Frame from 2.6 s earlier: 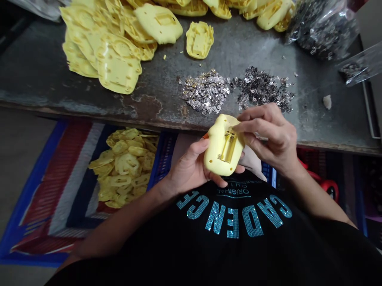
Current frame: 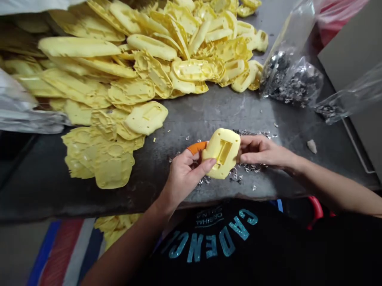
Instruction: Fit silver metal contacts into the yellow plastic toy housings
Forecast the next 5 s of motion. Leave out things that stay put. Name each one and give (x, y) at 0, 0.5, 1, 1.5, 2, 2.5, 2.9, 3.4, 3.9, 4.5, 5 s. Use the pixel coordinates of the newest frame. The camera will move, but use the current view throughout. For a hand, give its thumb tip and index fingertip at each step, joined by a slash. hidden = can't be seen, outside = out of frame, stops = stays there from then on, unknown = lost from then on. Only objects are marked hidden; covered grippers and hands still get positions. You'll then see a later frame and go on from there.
yellow plastic toy housing: (221, 153) (246, 152) (202, 174) (216, 169) (227, 172) (226, 171) (220, 172) (222, 171) (218, 171) (223, 172) (227, 175)
left hand: (218, 161)/(213, 145) (237, 138)/(251, 149) (198, 160)/(217, 145) (216, 155)/(224, 149) (230, 156)/(235, 157) (228, 157)/(232, 154) (220, 156)/(227, 154) (224, 156)/(228, 153) (219, 158)/(224, 153) (227, 158)/(227, 154) (228, 160)/(233, 157)
right hand: (237, 166)/(227, 157) (270, 149)/(256, 147) (287, 163)/(284, 163) (279, 162)/(277, 163) (281, 163)/(279, 163) (285, 162)/(282, 162) (280, 144)/(275, 142) (282, 145)/(282, 147) (296, 147)/(292, 144) (282, 139)/(279, 138) (281, 140)/(278, 139)

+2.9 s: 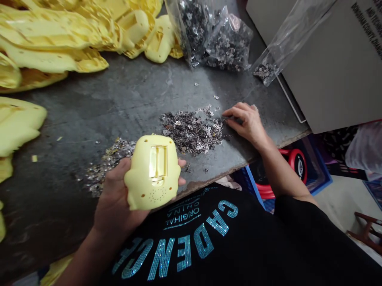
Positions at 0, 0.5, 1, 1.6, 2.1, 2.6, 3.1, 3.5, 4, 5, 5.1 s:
yellow plastic toy housing: (153, 172) (154, 170) (154, 171) (157, 171) (158, 173) (159, 185) (145, 195) (153, 192) (157, 192) (162, 191) (163, 190)
small silver metal contact: hidden hidden hidden (225, 113) (224, 114) (156, 155) (151, 159) (158, 159) hidden hidden hidden
left hand: (132, 154)/(165, 146) (139, 152)/(166, 146) (139, 157)/(165, 146) (142, 153)/(167, 147) (139, 156)/(172, 148) (133, 167)/(181, 157) (122, 169)/(165, 163) (135, 167)/(171, 160) (136, 171)/(175, 156) (132, 173)/(174, 150) (133, 175)/(175, 148)
right hand: (226, 119)/(222, 118) (229, 119)/(231, 122) (243, 118)/(239, 116) (229, 113)/(226, 112) (228, 114)/(226, 115) (163, 160)/(162, 158) (163, 162)/(150, 165) (169, 164)/(157, 165) (175, 163)/(151, 166) (178, 170)/(156, 164) (177, 170)/(154, 168)

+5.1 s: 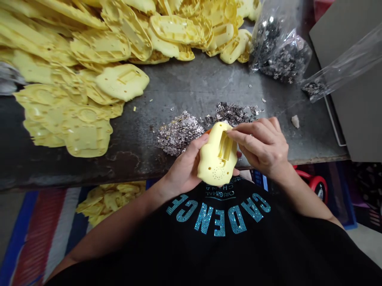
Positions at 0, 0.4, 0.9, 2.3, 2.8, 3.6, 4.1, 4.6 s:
yellow plastic toy housing: (218, 154) (217, 157) (217, 157) (222, 150) (219, 154) (217, 163) stops
left hand: (212, 132)/(230, 128) (211, 136)/(228, 133) (210, 135)/(232, 138) (217, 148)/(213, 120) (210, 136)/(224, 131) (213, 140)/(237, 151) (221, 142)/(238, 150) (220, 141)/(238, 148)
right hand: (235, 141)/(226, 132) (235, 141)/(225, 139) (239, 133)/(229, 130) (229, 131)/(233, 135) (236, 129)/(234, 133) (238, 141)/(235, 140) (237, 147)/(230, 145) (238, 146)/(228, 139)

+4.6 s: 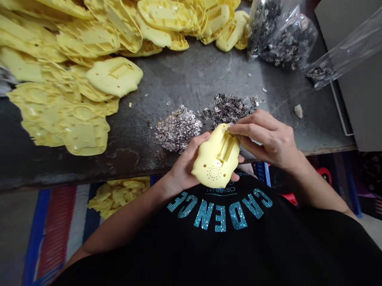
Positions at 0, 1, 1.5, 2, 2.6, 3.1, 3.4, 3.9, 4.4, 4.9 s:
yellow plastic toy housing: (217, 156) (224, 159) (233, 165) (189, 123) (195, 142) (215, 137) (208, 138) (208, 143) (214, 150) (214, 150)
small silver metal contact: hidden hidden hidden (258, 137) (244, 138) (231, 140) (221, 141) (220, 134) (222, 139) (221, 141)
left hand: (217, 133)/(237, 141) (226, 159)/(228, 136) (224, 157)/(226, 171) (207, 156)/(199, 115) (222, 136)/(231, 125) (224, 129)/(227, 111) (190, 127)/(218, 129) (195, 129)/(223, 134) (205, 130)/(231, 137) (203, 136)/(227, 138)
right hand: (236, 138)/(226, 132) (233, 143)/(232, 135) (241, 152)/(243, 138) (253, 146)/(252, 141) (235, 151)/(234, 152) (242, 158)/(243, 150) (227, 144)/(226, 141) (223, 139)/(222, 137) (229, 149)/(226, 146) (231, 142)/(226, 133)

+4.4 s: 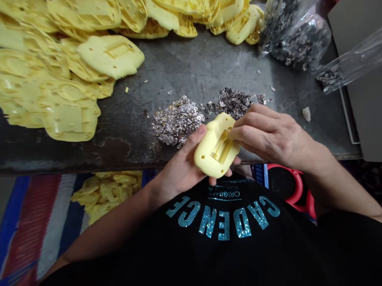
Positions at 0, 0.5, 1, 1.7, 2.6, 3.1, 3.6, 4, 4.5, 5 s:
yellow plastic toy housing: (217, 146) (218, 146) (227, 140) (115, 128) (167, 140) (182, 149) (200, 164) (203, 164) stops
small silver metal contact: (227, 133) (225, 136) (193, 130) (130, 119) hidden hidden hidden hidden hidden hidden
small silver metal contact: hidden hidden hidden hidden hidden (218, 164) (204, 150) (204, 152) (205, 149) hidden
left hand: (209, 122)/(235, 134) (207, 128)/(231, 134) (217, 154)/(229, 138) (108, 141)/(129, 86) (153, 150)/(175, 128) (171, 160)/(188, 135) (184, 161)/(211, 152) (187, 159)/(214, 149) (189, 164)/(214, 151) (196, 168)/(203, 143)
right hand: (235, 146)/(231, 142) (237, 138)/(232, 127) (228, 139)/(229, 108) (223, 146)/(217, 140) (222, 159)/(220, 157) (222, 166)/(223, 164) (204, 153)/(214, 151) (205, 152)/(213, 152) (207, 152)/(211, 152) (206, 157)/(198, 133)

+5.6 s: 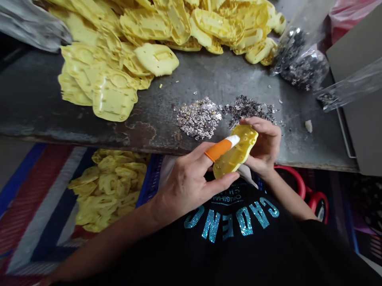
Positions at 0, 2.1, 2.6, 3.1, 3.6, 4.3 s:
yellow plastic toy housing: hidden (243, 56) (237, 74) (219, 143) (220, 144) (222, 146)
yellow plastic toy housing: hidden (237, 69) (229, 90) (250, 72) stops
small silver metal contact: hidden hidden hidden hidden (275, 109) (241, 124)
left hand: (233, 177)/(234, 144) (174, 146)/(166, 124) (201, 100)/(206, 99) (213, 124)/(235, 142) unknown
right hand: (241, 153)/(253, 130) (246, 67)/(250, 47) (246, 91)/(251, 65) (280, 126)/(278, 119) (277, 111)/(275, 111) (243, 130)/(240, 131)

